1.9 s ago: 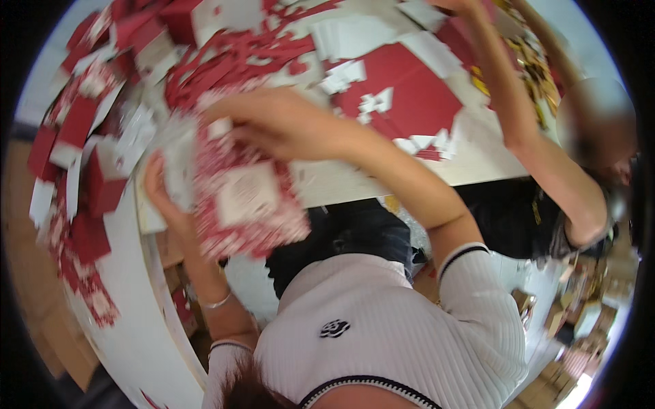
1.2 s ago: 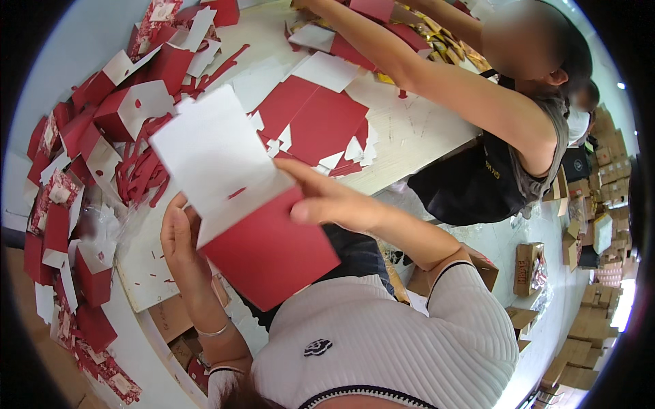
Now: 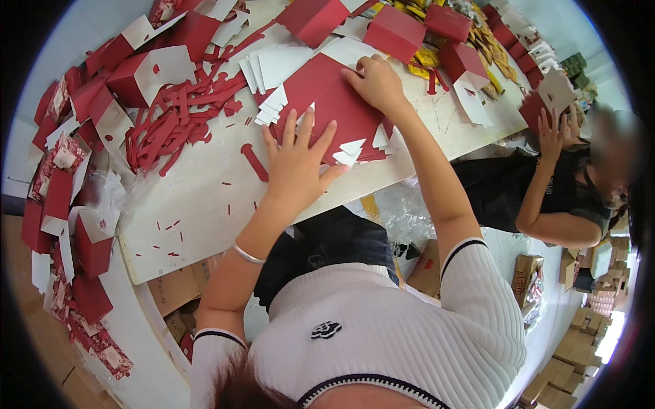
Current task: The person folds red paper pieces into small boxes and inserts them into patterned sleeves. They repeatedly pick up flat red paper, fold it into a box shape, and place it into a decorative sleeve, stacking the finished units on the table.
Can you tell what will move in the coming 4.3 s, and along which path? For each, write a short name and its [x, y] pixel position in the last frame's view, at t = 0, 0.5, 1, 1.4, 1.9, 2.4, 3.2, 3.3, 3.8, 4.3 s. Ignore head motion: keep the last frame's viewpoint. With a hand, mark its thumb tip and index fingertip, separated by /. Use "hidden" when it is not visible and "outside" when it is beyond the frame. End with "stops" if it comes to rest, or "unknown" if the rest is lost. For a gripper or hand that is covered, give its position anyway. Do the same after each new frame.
red floral paper box: [330, 104] [343, 124] [277, 157] [219, 185] [183, 180] [205, 182] [188, 198] [192, 194] [190, 190] [186, 193]
left hand: [342, 166]/[331, 124] [335, 147]/[287, 96] [258, 168]/[254, 131] [152, 201]/[188, 173] [165, 198]/[110, 167] [186, 221]/[124, 174] [155, 207]/[138, 194] [161, 210]/[152, 199] [179, 209]/[156, 198] [184, 216]/[159, 200]
right hand: [343, 72]/[361, 71] [342, 67]/[353, 75] [253, 59]/[248, 41] [277, 192]/[227, 173] [209, 189]/[185, 91] [233, 173]/[212, 111] [214, 182]/[189, 142] [215, 171]/[192, 137] [207, 184]/[179, 153] [215, 181]/[185, 122]

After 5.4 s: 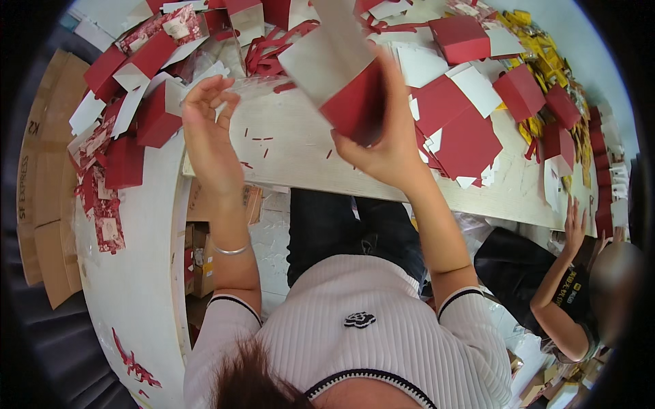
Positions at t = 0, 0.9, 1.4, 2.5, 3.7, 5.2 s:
red floral paper box: [343, 82] [304, 144] [292, 140] [304, 139] stops
red paper handle strip: [375, 136] [375, 136] [375, 136] [381, 89] [376, 163] hidden
left hand: [193, 112]/[223, 81] [281, 157]/[298, 148] [287, 156]/[299, 143] [232, 178]/[281, 195] [320, 129]/[316, 116] [291, 158]/[293, 160]
right hand: [345, 128]/[361, 55] [309, 166]/[296, 145] [320, 158]/[309, 137] [375, 107]/[374, 101] [358, 192]/[352, 170] [319, 129]/[311, 122]

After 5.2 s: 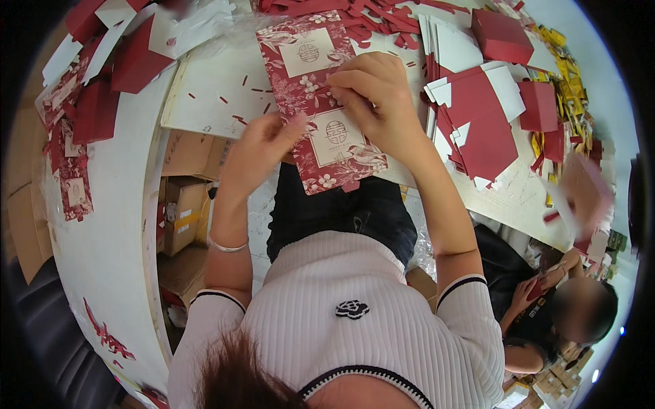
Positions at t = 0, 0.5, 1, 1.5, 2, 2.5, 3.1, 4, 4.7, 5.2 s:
red floral paper box: [319, 100] [325, 104] [326, 103] [331, 105] [322, 106] [326, 104] [329, 103] hidden [518, 15] [518, 15]
red floral paper box: [479, 121] [479, 121] [479, 121] [479, 121] [479, 121] [479, 121] [479, 121] [479, 121] [469, 123] [473, 137]
red paper handle strip: hidden hidden [338, 87] [337, 100] [337, 92] [351, 80] [349, 76] hidden hidden hidden
left hand: [301, 120]/[300, 121] [318, 120]/[319, 103] [320, 119]/[322, 99] [304, 109]/[318, 95] [290, 100]/[308, 99] [301, 103]/[324, 103] [303, 105]/[328, 106] [277, 108]/[288, 119] [462, 160]/[467, 95] [473, 135]/[461, 49]
right hand: [344, 91]/[338, 82] [347, 95]/[337, 84] [341, 85]/[335, 76] [346, 91]/[336, 81] [338, 88]/[336, 78] [340, 84]/[345, 74] [336, 81]/[340, 70] [599, 104]/[593, 90] [490, 84]/[493, 97] [474, 39]/[466, 41]

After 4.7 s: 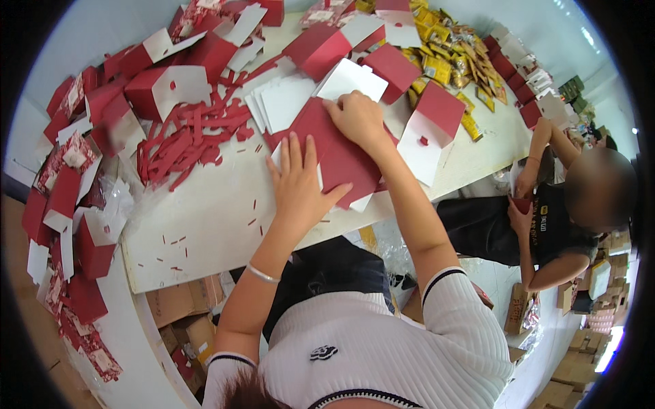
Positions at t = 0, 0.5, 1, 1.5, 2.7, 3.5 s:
red floral paper box: [333, 151] [302, 185] [258, 195] [286, 172] [180, 191] [191, 205]
left hand: [345, 187]/[307, 136] [297, 186]/[250, 126] [208, 185]/[227, 159] [213, 272]/[176, 162] [175, 230]/[122, 172] [177, 221]/[132, 167]
right hand: [327, 104]/[342, 109] [235, 124]/[244, 120] [261, 122]/[244, 90] [296, 91]/[280, 79] [206, 180]/[207, 108] [219, 181]/[213, 124]

